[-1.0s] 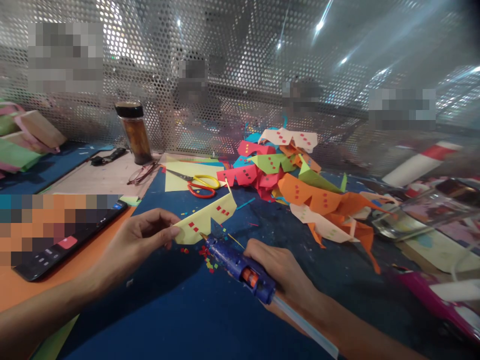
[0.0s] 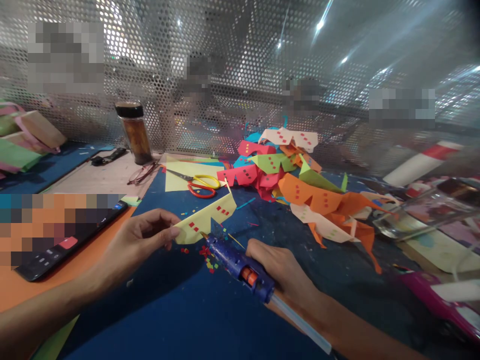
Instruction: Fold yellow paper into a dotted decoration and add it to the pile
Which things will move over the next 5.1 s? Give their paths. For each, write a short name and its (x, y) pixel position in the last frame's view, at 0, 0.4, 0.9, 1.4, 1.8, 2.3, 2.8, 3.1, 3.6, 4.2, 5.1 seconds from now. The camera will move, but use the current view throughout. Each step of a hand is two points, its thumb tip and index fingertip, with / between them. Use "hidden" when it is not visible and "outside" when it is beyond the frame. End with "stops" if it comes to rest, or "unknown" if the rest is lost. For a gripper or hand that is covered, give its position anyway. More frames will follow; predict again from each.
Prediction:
yellow paper glasses with red dots: (205, 218) (205, 217) (205, 217) (199, 206) (192, 195) (192, 197) (192, 199) (191, 197) (192, 198) (192, 199) (190, 195)
blue hot glue gun: (239, 267) (239, 268) (243, 266) (258, 242) (232, 256) (236, 253) (255, 252) (257, 260) (253, 255) (249, 261) (216, 256)
left hand: (183, 228)/(180, 230) (183, 227)/(180, 230) (182, 226)/(180, 230) (175, 218)/(174, 219) (170, 210)/(168, 212) (170, 212)/(169, 213) (169, 214)/(167, 214) (167, 211)/(165, 211) (168, 212)/(166, 212) (169, 212)/(166, 213) (169, 209)/(168, 210)
right hand: (247, 268)/(257, 275) (244, 269)/(257, 276) (244, 270)/(258, 276) (242, 256)/(259, 276) (223, 274)/(228, 274) (227, 267)/(234, 277) (244, 268)/(253, 280) (243, 279)/(239, 270) (244, 268)/(247, 276) (240, 273)/(243, 273) (207, 272)/(205, 266)

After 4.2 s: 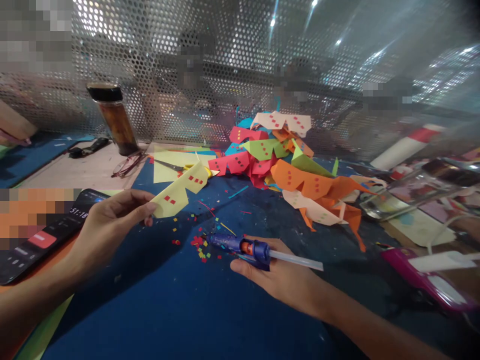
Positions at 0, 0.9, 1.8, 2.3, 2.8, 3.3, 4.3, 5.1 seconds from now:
blue hot glue gun: (241, 248) (208, 245) (212, 244) (242, 244) (240, 248) (238, 248) (240, 246) (235, 248)
right hand: (232, 260)/(236, 260) (198, 262)/(197, 255) (197, 264)/(198, 254) (232, 256)/(235, 245) (234, 259)/(239, 263) (233, 259)/(237, 264) (233, 257)/(239, 261) (231, 260)/(242, 267)

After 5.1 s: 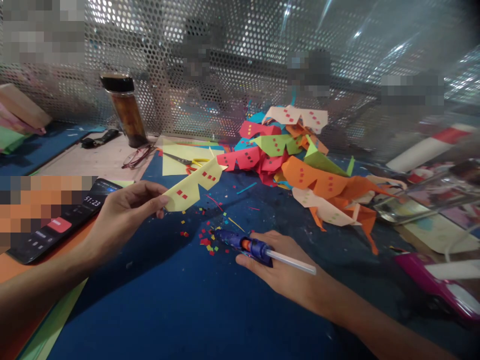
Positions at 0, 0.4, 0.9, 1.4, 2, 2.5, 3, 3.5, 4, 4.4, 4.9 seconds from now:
yellow paper glasses with red dots: (193, 184) (194, 184) (199, 190) (205, 199) (205, 200) (204, 199) (196, 187) stops
blue hot glue gun: (244, 244) (246, 241) (255, 241) (245, 247) (245, 248) (249, 248) (261, 233) (247, 241) (247, 240) (246, 241) (237, 242)
left hand: (169, 198)/(168, 198) (169, 197)/(168, 199) (173, 203)/(171, 204) (181, 210)/(180, 211) (183, 211)/(179, 212) (180, 209)/(178, 212) (171, 199)/(170, 201) stops
right hand: (239, 255)/(251, 263) (241, 251)/(248, 257) (240, 250)/(250, 259) (232, 252)/(253, 264) (233, 252)/(257, 264) (236, 250)/(257, 265) (247, 247)/(258, 260) (243, 254)/(250, 258) (242, 251)/(248, 256) (240, 252)/(246, 258) (232, 253)/(241, 258)

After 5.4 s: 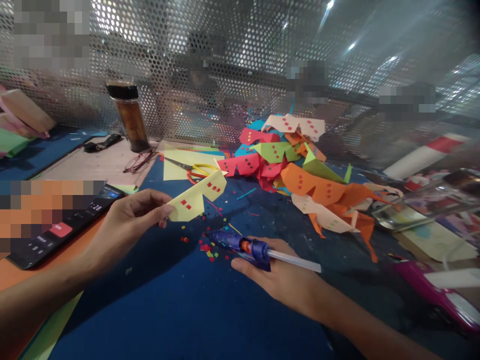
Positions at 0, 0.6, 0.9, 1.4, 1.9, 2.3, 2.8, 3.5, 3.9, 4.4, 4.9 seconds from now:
yellow paper glasses with red dots: (198, 195) (203, 203) (204, 204) (205, 205) (205, 206) (206, 205) (206, 205) (206, 206) (207, 206) (203, 199) (204, 212)
blue hot glue gun: (242, 247) (255, 254) (255, 255) (248, 254) (246, 253) (249, 256) (247, 255) (243, 255) (244, 255) (275, 253) (304, 250)
left hand: (174, 205)/(172, 207) (180, 211)/(177, 214) (182, 214)/(179, 217) (182, 216)/(179, 218) (184, 217)/(180, 219) (183, 216)/(180, 218) (182, 216)/(179, 219) (183, 217)/(180, 219) (182, 217)/(180, 218) (178, 210)/(175, 212) (177, 213)/(175, 218)
right hand: (235, 259)/(242, 264) (237, 259)/(257, 273) (238, 259)/(259, 275) (235, 257)/(254, 274) (234, 256)/(254, 271) (235, 259)/(257, 274) (234, 259)/(256, 274) (232, 263)/(249, 273) (231, 261)/(252, 273) (264, 254)/(264, 252) (311, 267)/(308, 247)

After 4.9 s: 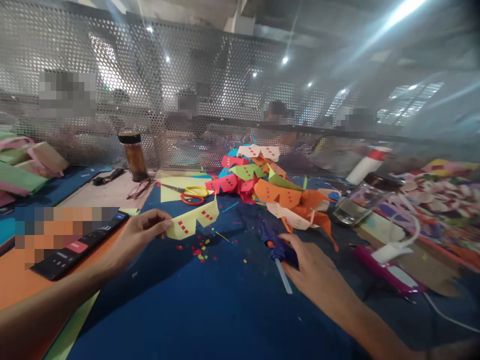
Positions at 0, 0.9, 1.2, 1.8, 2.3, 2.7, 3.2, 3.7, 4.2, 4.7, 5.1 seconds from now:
yellow paper glasses with red dots: (194, 219) (204, 247) (213, 251) (216, 255) (214, 252) (214, 260) (216, 254) (211, 256) (209, 252) (204, 247) (202, 239)
blue hot glue gun: (276, 245) (275, 252) hidden hidden hidden (310, 281) stops
left hand: (174, 221)/(172, 226) (183, 247)/(181, 250) (190, 244)/(187, 248) (191, 246)/(191, 242) (190, 244)/(187, 237) (191, 249)/(186, 244) (191, 247)/(191, 243) (187, 244)/(187, 244) (182, 241)/(186, 231) (178, 239)/(185, 223) (173, 227)/(186, 230)
right hand: (281, 256)/(278, 242) (284, 260)/(279, 241) (248, 241)/(238, 234) (239, 246)/(228, 237) (241, 243)/(230, 239) (239, 247)/(229, 243) (243, 243)/(232, 240) (246, 244)/(235, 246) (244, 248)/(238, 250) (244, 249)/(233, 249) (243, 249)/(231, 249)

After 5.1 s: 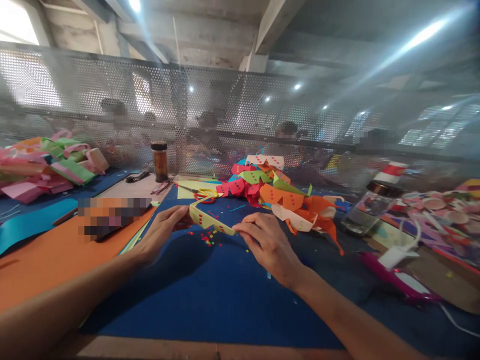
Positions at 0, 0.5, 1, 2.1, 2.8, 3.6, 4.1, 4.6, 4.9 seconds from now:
yellow paper glasses with red dots: (211, 220) (207, 229) (207, 230) (224, 212) (227, 210) (234, 216) (217, 208) (218, 202) (223, 208)
left hand: (189, 207)/(198, 215) (193, 211)/(196, 218) (192, 211)/(195, 221) (227, 263)/(243, 240) (226, 266)/(239, 235) (225, 263)/(235, 227) (221, 253)/(225, 229) (219, 247)/(221, 232) (223, 242)/(225, 231)
right hand: (244, 230)/(234, 228) (237, 240)/(228, 239) (235, 240)/(228, 241) (245, 235)/(237, 230) (242, 236)/(235, 232) (242, 236)/(233, 223) (238, 238)/(233, 229) (236, 239)/(230, 235) (235, 241)/(229, 239)

